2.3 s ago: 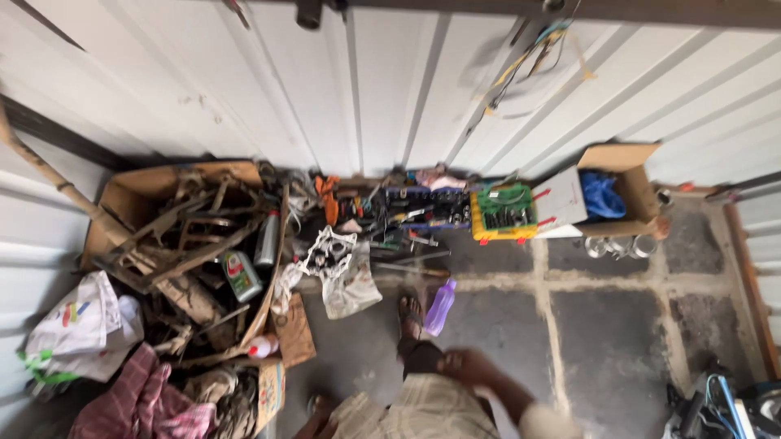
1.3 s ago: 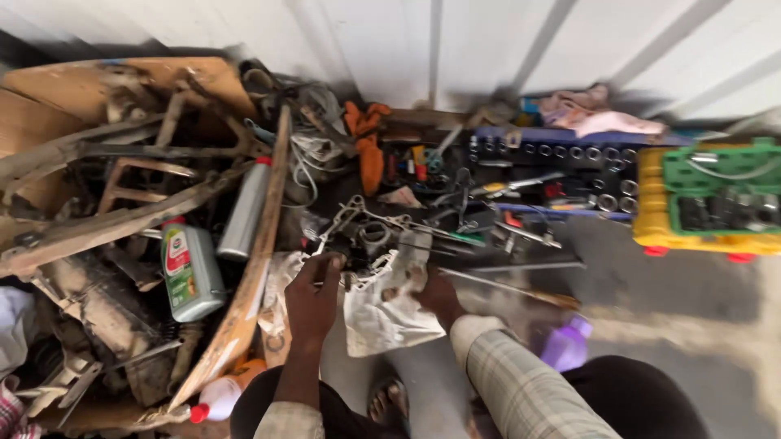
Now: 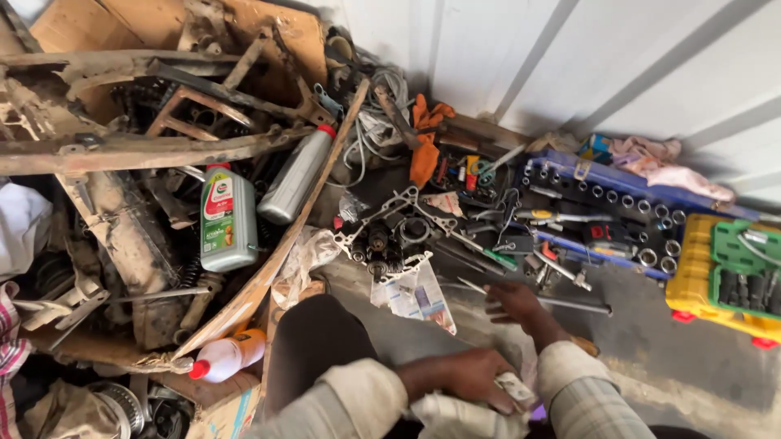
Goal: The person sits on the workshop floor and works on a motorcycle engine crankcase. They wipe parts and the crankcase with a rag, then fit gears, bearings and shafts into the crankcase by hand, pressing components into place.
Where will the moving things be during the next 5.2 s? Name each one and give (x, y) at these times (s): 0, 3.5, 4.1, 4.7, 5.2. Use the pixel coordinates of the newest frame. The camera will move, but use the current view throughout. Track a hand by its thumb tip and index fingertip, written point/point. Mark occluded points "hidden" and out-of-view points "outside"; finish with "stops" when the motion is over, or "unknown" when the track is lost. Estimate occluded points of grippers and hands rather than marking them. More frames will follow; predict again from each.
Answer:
motorcycle engine crankcase half with gears: (393, 238) (393, 238) (378, 236) (407, 234) (452, 294)
large crumpled newspaper sheet with pink print: (500, 390) (295, 204) stops
left hand: (496, 386)/(498, 371) (356, 253)/(355, 254) (332, 243)/(335, 231) (345, 249)/(346, 230) (405, 281)/(411, 285)
right hand: (487, 289)/(486, 289) outside (419, 235)/(436, 207) (460, 232)/(473, 210) (497, 286)/(508, 270)

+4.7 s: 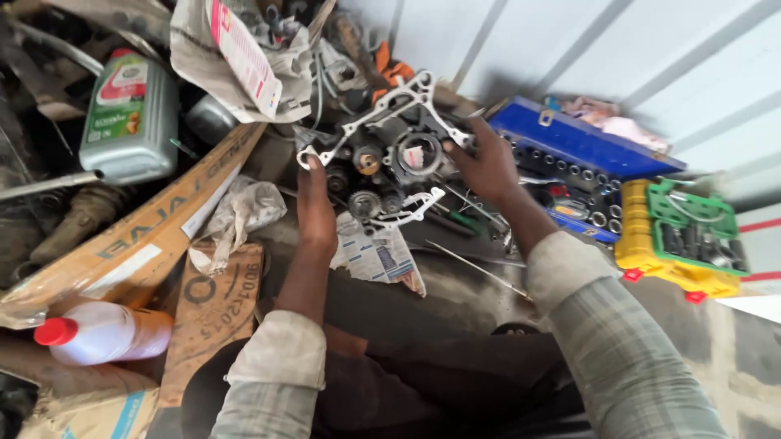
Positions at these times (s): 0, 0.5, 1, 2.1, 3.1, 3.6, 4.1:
motorcycle engine crankcase half with gears: (384, 155) (431, 247) (392, 249) (387, 273) (386, 277) (403, 262) (400, 269)
left hand: (307, 163)/(305, 160) (380, 214)/(383, 233) (343, 225)/(342, 237) (335, 253)/(323, 256) (335, 263)/(317, 267) (352, 260)/(347, 253) (344, 252)/(343, 255)
right hand: (449, 148)/(463, 123) (478, 239)/(486, 226) (443, 243)/(450, 228) (436, 262)/(441, 249) (436, 267)/(437, 251) (458, 256)/(460, 243) (458, 261)/(466, 238)

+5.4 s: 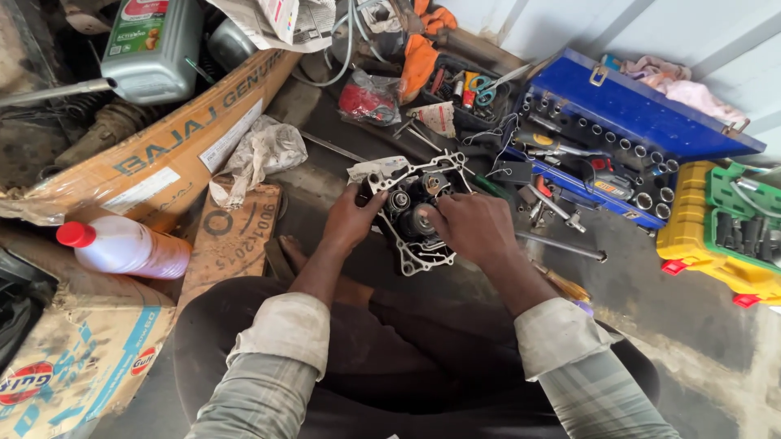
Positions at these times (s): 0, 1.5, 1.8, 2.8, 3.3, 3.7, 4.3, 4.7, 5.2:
left hand: (385, 193)/(369, 190) (379, 192)/(383, 199) (378, 192)/(382, 198) (378, 190)/(381, 196) (380, 190)/(381, 197) (378, 190)/(382, 196) (378, 189)/(381, 195) (378, 188)/(380, 194) (356, 181)/(375, 199)
right hand: (423, 214)/(447, 213) (425, 206)/(450, 220) (433, 216)/(440, 210) (449, 227)/(451, 217) (428, 217)/(439, 208) (433, 216)/(448, 203) (423, 207)/(438, 201) (429, 212)/(444, 207) (428, 211)/(449, 215)

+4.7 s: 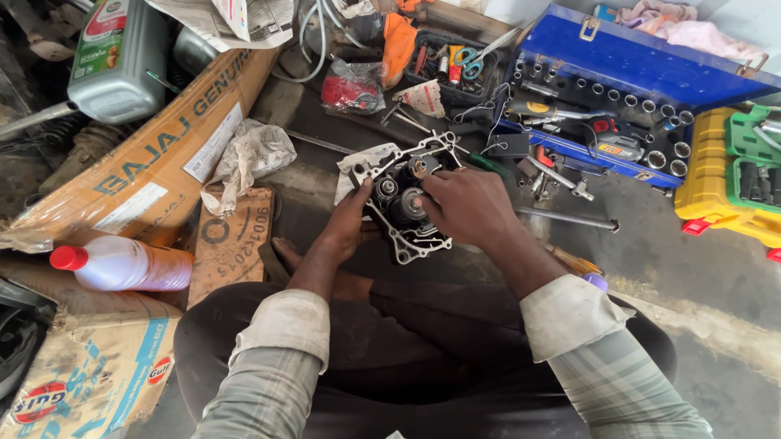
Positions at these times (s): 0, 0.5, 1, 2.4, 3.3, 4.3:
left hand: (369, 181)/(375, 186) (347, 176)/(371, 192) stops

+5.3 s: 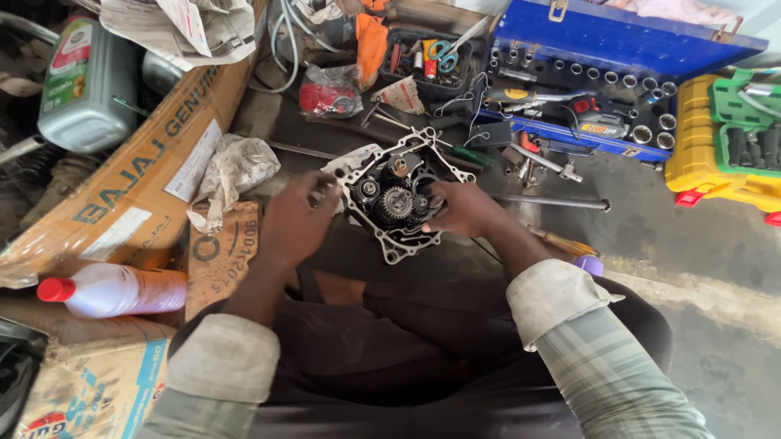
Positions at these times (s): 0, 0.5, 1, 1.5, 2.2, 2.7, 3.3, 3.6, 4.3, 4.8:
left hand: (339, 186)/(330, 180) (363, 204)/(338, 173) (384, 227)/(369, 176) (385, 225)/(377, 176) (368, 189)/(353, 167) (368, 191)/(356, 173) (359, 185)/(342, 162) (347, 180)/(343, 166) (333, 191)/(330, 196) (352, 232)/(343, 233)
right hand: (428, 227)/(429, 194) (438, 210)/(430, 192) (421, 232)/(419, 194) (417, 199)/(422, 186) (411, 190)/(410, 178) (410, 189)/(412, 180) (475, 202)/(484, 192) (456, 245)/(460, 238) (440, 199)/(451, 201) (428, 194)/(439, 187)

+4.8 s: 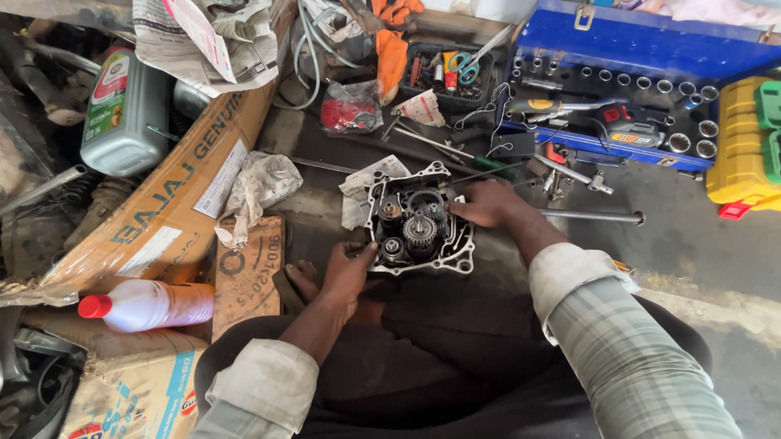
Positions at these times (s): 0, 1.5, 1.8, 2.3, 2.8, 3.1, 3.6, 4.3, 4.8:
motorcycle engine crankcase half with gears: (417, 221) (411, 227) (407, 218) (407, 220) (417, 226) (416, 229) (412, 229) (448, 219) (464, 218)
left hand: (372, 244)/(364, 246) (364, 216)/(374, 223) (362, 208)/(373, 217) (379, 247)/(378, 248) (400, 257)/(402, 255) (401, 256)/(401, 259) (398, 258)/(401, 262) (412, 237)/(421, 246) (421, 220)/(395, 229)
right hand: (446, 208)/(458, 202) (455, 235)/(463, 251) (457, 229)/(460, 242) (459, 175)/(466, 184) (462, 177)/(471, 180) (461, 184)/(471, 181) (454, 187)/(471, 181) (514, 181)/(517, 173) (523, 189)/(523, 180)

